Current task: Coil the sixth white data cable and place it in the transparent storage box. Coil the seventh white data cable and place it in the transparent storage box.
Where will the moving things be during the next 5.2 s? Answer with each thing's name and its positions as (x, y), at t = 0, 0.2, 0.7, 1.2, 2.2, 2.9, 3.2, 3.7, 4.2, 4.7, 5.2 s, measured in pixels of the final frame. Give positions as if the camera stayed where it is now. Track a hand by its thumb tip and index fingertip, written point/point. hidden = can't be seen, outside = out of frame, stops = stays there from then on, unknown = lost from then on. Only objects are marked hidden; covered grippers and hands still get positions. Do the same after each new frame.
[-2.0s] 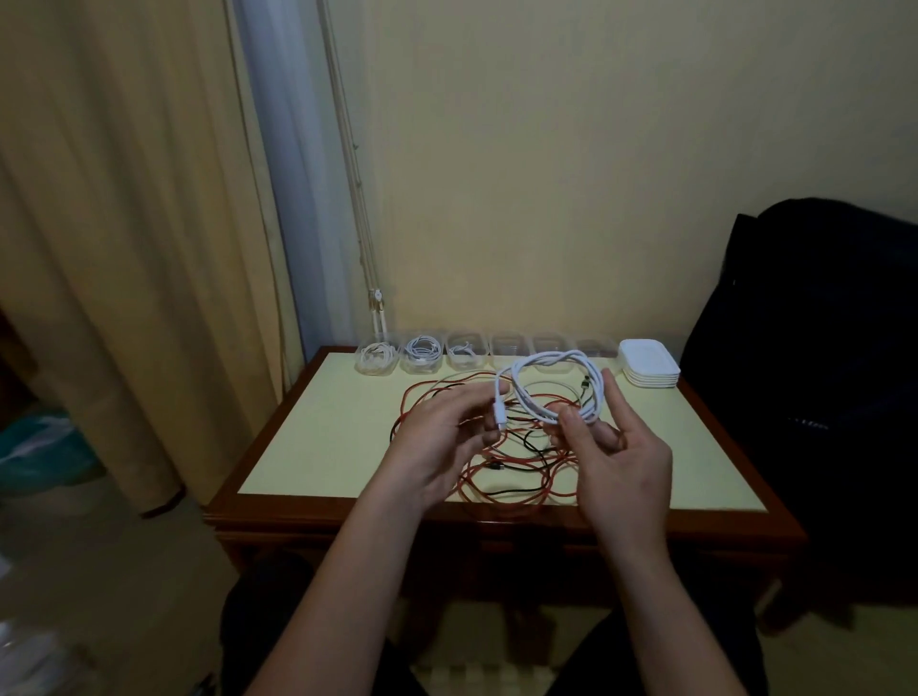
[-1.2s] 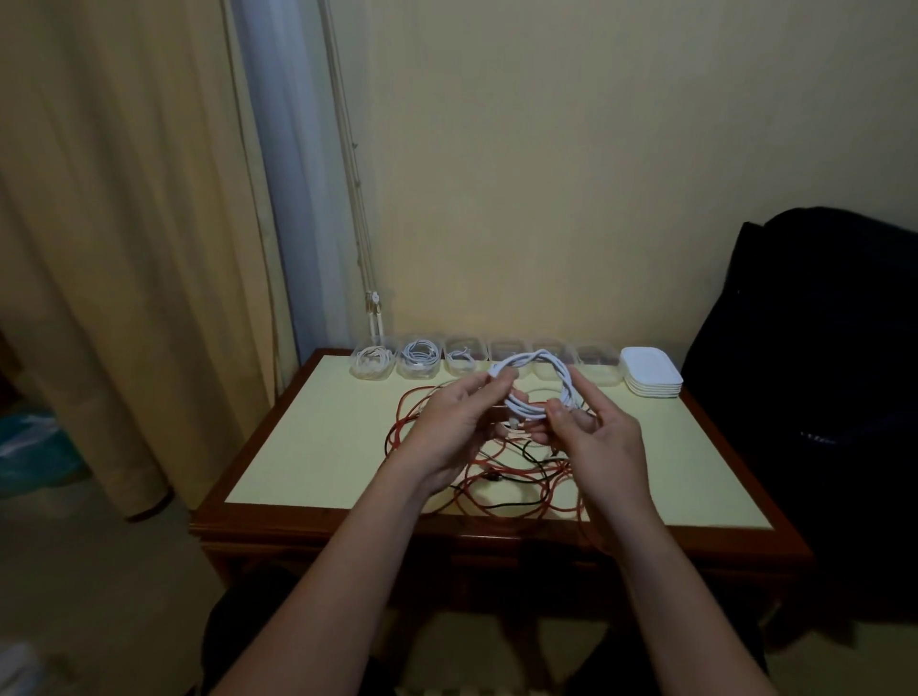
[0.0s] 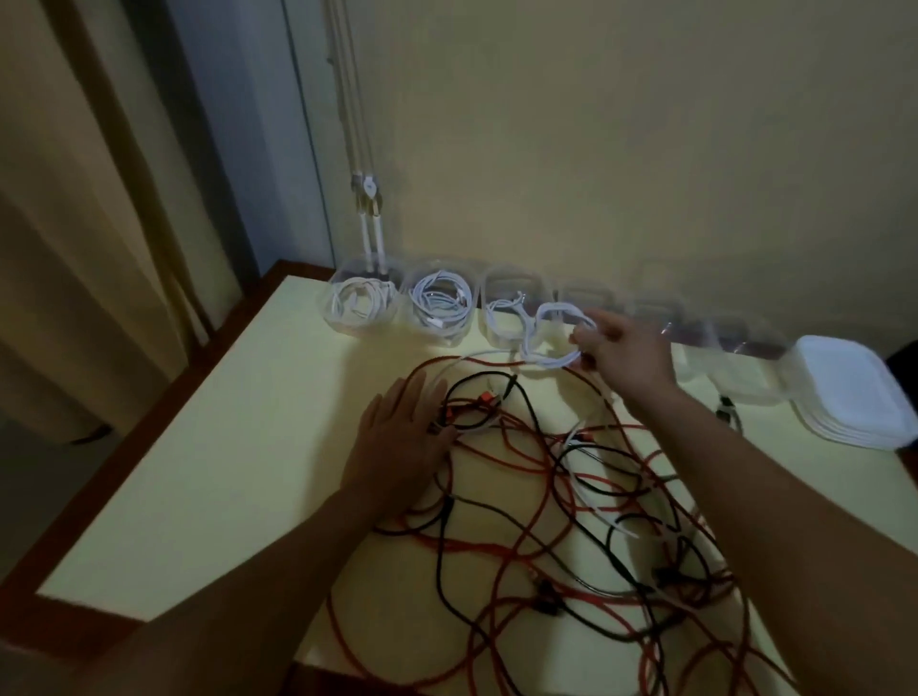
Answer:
white data cable: (556, 334) (536, 301) (512, 305) (519, 312) stops
long white data cable: (595, 481) (595, 481) (595, 481) (595, 481) (756, 197) outside outside outside (846, 186) outside outside
left hand: (451, 430)/(440, 382) (453, 426)/(443, 378) (453, 424)/(442, 376) (452, 421)/(441, 377) (722, 298)/(686, 191) outside/(903, 187) outside (761, 199)/(727, 241) unknown
right hand: (576, 332)/(574, 314) (553, 290)/(549, 278) (516, 294)/(524, 278) (511, 321)/(510, 306) (812, 182)/(799, 210) outside unknown

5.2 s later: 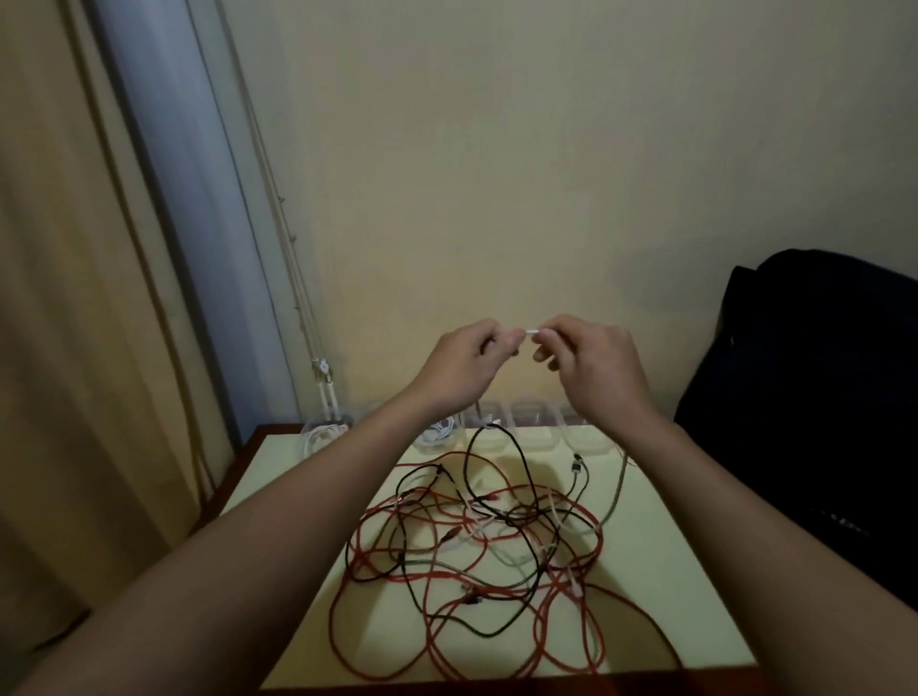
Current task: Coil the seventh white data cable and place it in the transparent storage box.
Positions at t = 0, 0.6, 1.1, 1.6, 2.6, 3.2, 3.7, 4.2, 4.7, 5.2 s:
long white data cable: (532, 333) (525, 370) (431, 451) (402, 550) (461, 672) (367, 539) (348, 469) (333, 435) (346, 425) (311, 474)
left hand: (518, 330)/(512, 358) (469, 362)/(481, 391) (313, 431)/(329, 417) (390, 578)/(433, 568) (421, 653)/(476, 616) (244, 570)/(304, 553) (216, 566)/(269, 543) (209, 549)/(255, 513) (206, 543)/(248, 490) (206, 544)/(239, 503)
right hand: (540, 330)/(531, 341) (559, 378)/(557, 395) (540, 549)/(544, 568) (499, 640)/(505, 674) (485, 638)/(482, 689) (503, 620)/(510, 635) (520, 472)/(504, 484) (602, 288)/(598, 277) (639, 298)/(629, 285) (554, 617)/(506, 554)

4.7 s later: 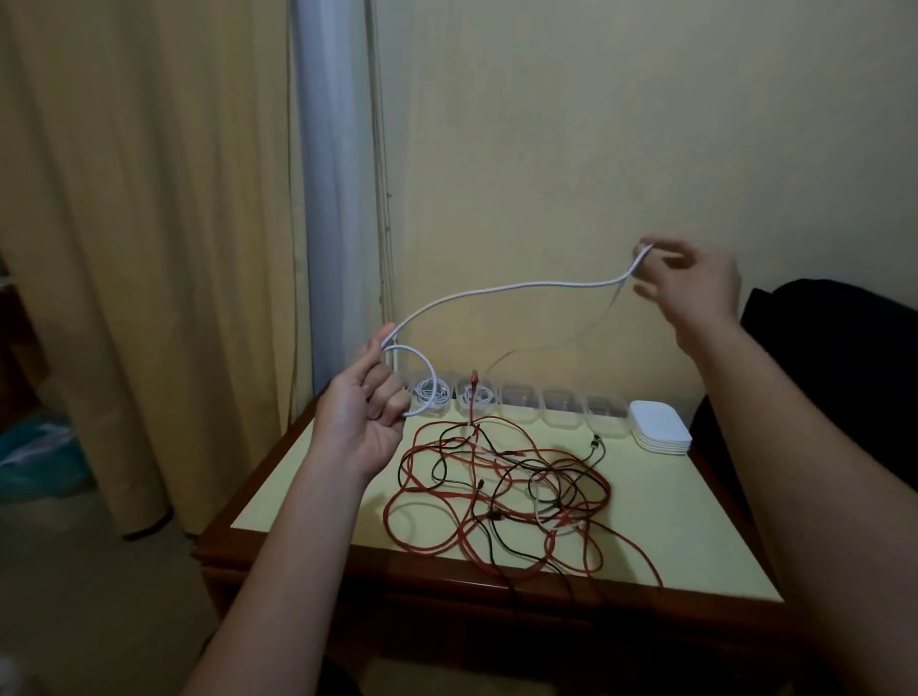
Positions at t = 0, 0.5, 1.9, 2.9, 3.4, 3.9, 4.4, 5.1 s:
long white data cable: (452, 309) (433, 326) (481, 422) (498, 428) (462, 407) (396, 391) (411, 302) (369, 304)
left hand: (377, 347)/(398, 328) (371, 355)/(390, 338) (462, 400)/(488, 392) (473, 375)/(511, 376) (428, 357)/(460, 355) (358, 357)/(383, 350) (369, 271)/(391, 267) (322, 285)/(339, 275)
right hand: (644, 256)/(638, 248) (567, 416)/(541, 396) (526, 384)/(522, 410) (519, 390)/(519, 435) (511, 402)/(526, 431) (494, 400)/(473, 418) (551, 166)/(543, 166) (580, 210)/(580, 214)

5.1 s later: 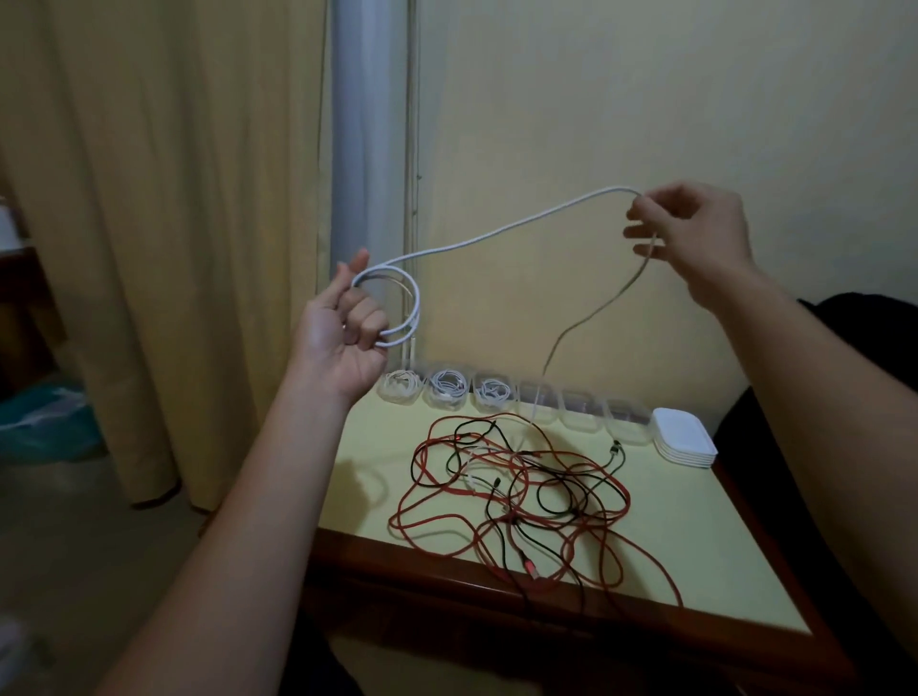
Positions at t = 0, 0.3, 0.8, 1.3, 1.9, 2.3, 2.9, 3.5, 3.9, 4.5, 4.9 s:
long white data cable: (402, 291) (438, 310) (475, 344) (490, 377) (520, 465) (550, 468) (546, 448) (430, 377) (453, 309) (484, 256) (495, 300)
left hand: (354, 268)/(374, 259) (401, 289)/(423, 269) (439, 317)/(467, 297) (458, 340)/(486, 324) (496, 376)/(506, 348) (537, 415)/(575, 423) (526, 390)/(565, 393) (412, 340)/(434, 330) (435, 283)/(452, 276) (464, 228)/(480, 221) (474, 271)/(492, 266)
right hand: (638, 203)/(637, 207) (612, 246)/(607, 240) (573, 423)/(572, 398) (553, 425)/(551, 441) (577, 461)/(572, 481) (584, 405)/(588, 428) (562, 391)/(543, 458) (528, 485)/(540, 508) (580, 272)/(566, 299) (583, 234)/(596, 251) (572, 358)/(588, 359)

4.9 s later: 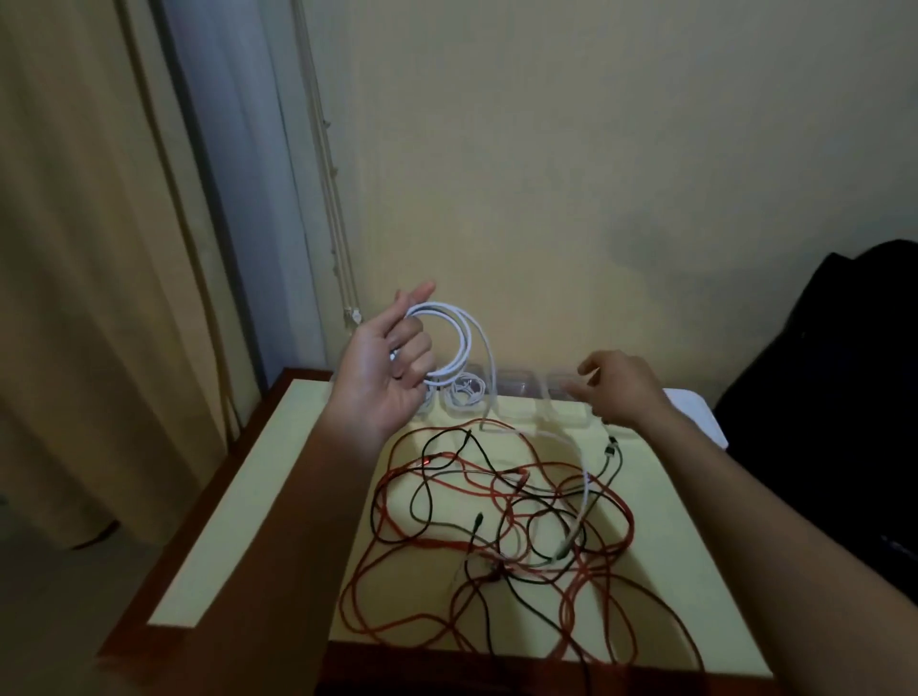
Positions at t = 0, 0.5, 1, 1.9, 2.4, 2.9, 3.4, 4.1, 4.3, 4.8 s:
long white data cable: (446, 342) (454, 378) (463, 399) (502, 463) (525, 458) (511, 439) (495, 429) (398, 359) (407, 355) (494, 408)
left hand: (409, 298)/(435, 290) (420, 340)/(449, 327) (441, 373)/(454, 351) (501, 429)/(522, 425) (509, 405)/(540, 416) (497, 405)/(526, 389) (471, 376)/(499, 364) (363, 341)/(378, 312) (379, 341)/(398, 309) (475, 365)/(485, 338)
right hand: (561, 386)/(581, 380) (518, 401)/(511, 417) (563, 455)/(559, 466) (557, 426)/(563, 447) (537, 409)/(545, 427) (530, 411)/(512, 432) (520, 387)/(501, 416) (610, 410)/(611, 419) (604, 411)/(603, 424) (535, 394)/(532, 424)

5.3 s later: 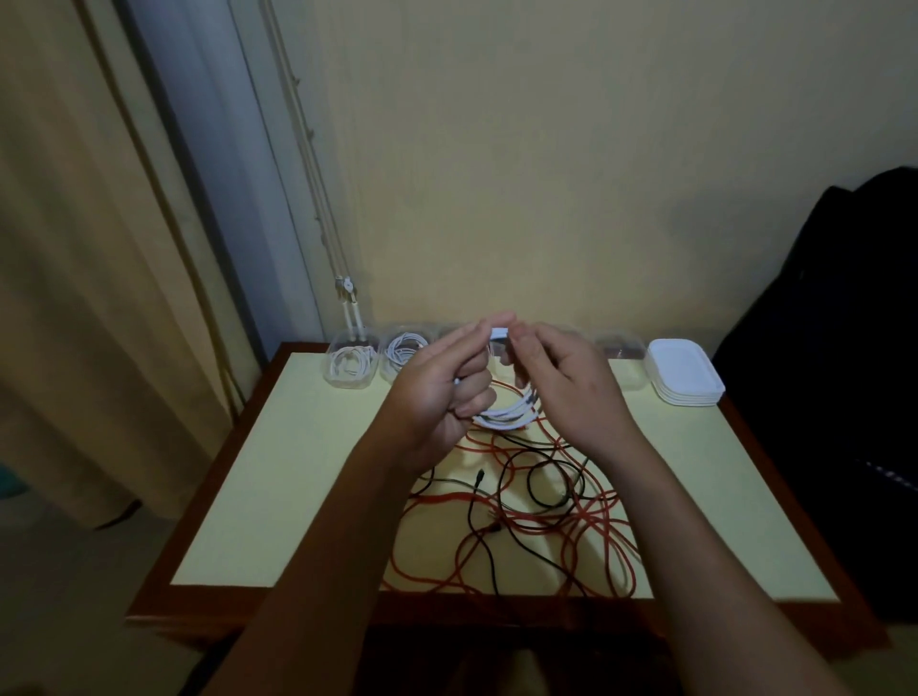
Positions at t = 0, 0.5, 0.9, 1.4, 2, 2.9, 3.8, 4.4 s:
long white data cable: (505, 382) (490, 381) (457, 373) (472, 393) (507, 429) (493, 426) (452, 387) (491, 398)
left hand: (488, 328)/(515, 318) (456, 333)/(484, 324) (412, 331)/(440, 318) (433, 354)/(454, 342) (479, 398)/(500, 384) (468, 387)/(486, 380) (419, 343)/(432, 333) (452, 365)/(468, 354)
right hand: (514, 323)/(509, 364) (533, 342)/(517, 377) (531, 430)/(522, 432) (568, 437)/(547, 428) (570, 417)/(564, 415) (495, 452)/(485, 462) (596, 435)/(591, 430) (530, 415)/(516, 409)

